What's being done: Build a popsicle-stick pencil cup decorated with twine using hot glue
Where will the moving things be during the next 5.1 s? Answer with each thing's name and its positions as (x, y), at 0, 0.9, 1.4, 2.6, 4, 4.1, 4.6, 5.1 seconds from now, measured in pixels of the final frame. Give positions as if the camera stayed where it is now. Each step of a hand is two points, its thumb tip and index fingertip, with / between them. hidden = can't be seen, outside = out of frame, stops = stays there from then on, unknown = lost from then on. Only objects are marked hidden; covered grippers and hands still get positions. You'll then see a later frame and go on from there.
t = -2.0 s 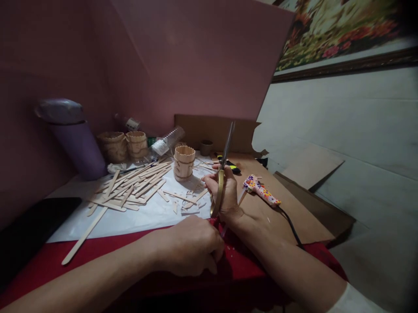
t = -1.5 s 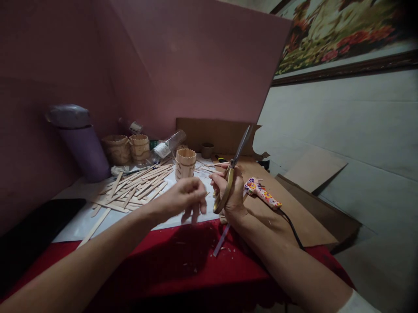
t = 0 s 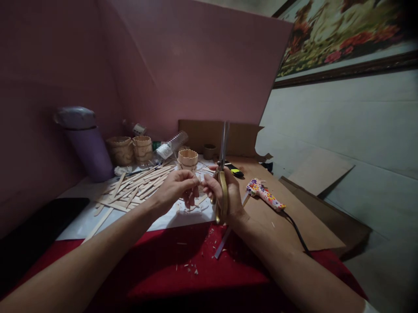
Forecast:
gold-handled scissors: (221, 172) (189, 183) (190, 184) (189, 183) (192, 185) (193, 185) (197, 185) (216, 176)
small cut piece of popsicle stick: (200, 178) (181, 157) stops
left hand: (205, 180)/(198, 187) (187, 157)/(179, 167) (186, 157)/(184, 168) (190, 159)/(184, 171) (190, 160)/(183, 171) (190, 160)/(183, 172) (191, 162)/(185, 174) (188, 162)/(185, 171)
right hand: (204, 173)/(210, 169) (200, 184)/(191, 196) (198, 185)/(189, 191) (194, 189)/(186, 187) (184, 192)/(187, 189) (185, 191)/(187, 188) (184, 194)/(193, 195) (203, 173)/(205, 179)

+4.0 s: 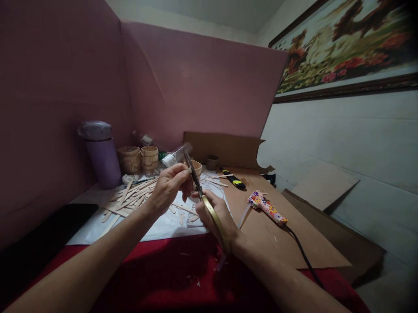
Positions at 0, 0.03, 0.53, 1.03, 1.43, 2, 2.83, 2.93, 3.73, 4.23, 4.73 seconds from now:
gold-handled scissors: (201, 195) (202, 194) (205, 195) (221, 187) (209, 188) (202, 201) stops
popsicle-stick cup with twine bands: (196, 171) (196, 171) (196, 171) (196, 171) (196, 171) (186, 174) (194, 184) (194, 185) (192, 188) (180, 181) (176, 177)
left hand: (196, 171)/(189, 181) (196, 171)/(190, 182) (197, 173)/(191, 184) (194, 173)/(192, 181) (196, 175)/(190, 183) (189, 170)/(184, 177) (190, 186)/(188, 191) (190, 187)/(188, 193) (196, 189)/(186, 175) (194, 178)/(188, 175) (193, 181)/(188, 170)
right hand: (190, 201)/(192, 199) (191, 200)/(191, 198) (190, 203)/(197, 204) (207, 183)/(209, 189) (212, 195)/(212, 195) (198, 174)/(194, 168) (203, 165)/(207, 175) (202, 165)/(206, 176) (202, 166)/(211, 178) (195, 173)/(196, 177) (191, 177)/(193, 179)

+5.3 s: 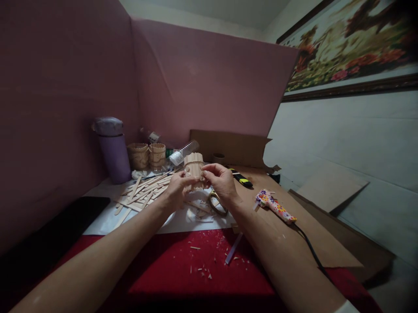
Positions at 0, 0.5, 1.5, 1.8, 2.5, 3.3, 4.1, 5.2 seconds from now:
right hand: (203, 172)/(202, 170) (202, 173)/(202, 173) (204, 175)/(204, 176) (204, 177)/(202, 177) (202, 173)/(206, 181) (204, 173)/(204, 177) (204, 177)/(195, 174) (203, 175)/(197, 173)

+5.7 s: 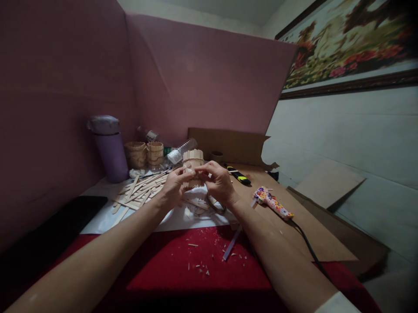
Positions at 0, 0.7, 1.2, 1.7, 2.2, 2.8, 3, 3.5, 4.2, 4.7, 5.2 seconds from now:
gold-handled scissors: (210, 196) (210, 196) (210, 196) (210, 196) (210, 196) (210, 196) (210, 196) (210, 196) (205, 173) (210, 174) (215, 167)
popsicle-stick cup with twine bands: (193, 169) (193, 168) (189, 165) (188, 165) (181, 161) (182, 158) (180, 157) (167, 155) (174, 157) stops
left hand: (199, 172)/(195, 170) (197, 170)/(195, 169) (187, 166)/(192, 163) (185, 165)/(191, 161) (172, 159)/(192, 162) (176, 159)/(185, 156) (177, 158)/(177, 157) (168, 154)/(165, 157) (177, 158)/(173, 156) (177, 161)/(171, 157) (178, 161)/(172, 157)
right hand: (202, 175)/(193, 172) (207, 167)/(201, 164) (204, 166)/(200, 170) (208, 167)/(201, 171) (206, 170)/(198, 171) (221, 162)/(214, 165) (213, 167)/(210, 172) (186, 205)/(186, 206) (216, 182)/(214, 187) (222, 194)/(220, 187) (229, 183)/(224, 180)

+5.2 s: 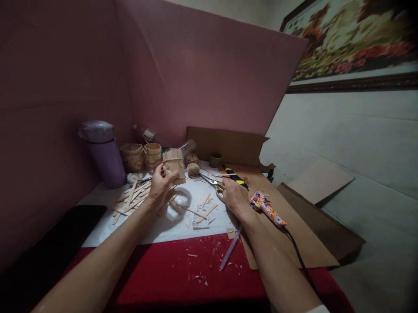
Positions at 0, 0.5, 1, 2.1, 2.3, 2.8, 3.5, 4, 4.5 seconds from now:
gold-handled scissors: (216, 184) (235, 187) stops
popsicle-stick cup with twine bands: (174, 167) (160, 161) (161, 162) (178, 171) (188, 176) (192, 178) stops
left hand: (178, 170)/(171, 164) (167, 164)/(160, 160) (167, 164)/(159, 160) (182, 171)/(177, 169) (192, 178)/(187, 174) (195, 182)/(190, 173) (198, 183)/(192, 174) stops
right hand: (227, 189)/(223, 185) (206, 183)/(202, 185) (188, 175)/(188, 176) (195, 175)/(195, 175) (201, 180)/(201, 180) (199, 183)/(199, 185) (199, 186)/(197, 188) (202, 187)/(198, 189) (206, 186)/(199, 186)

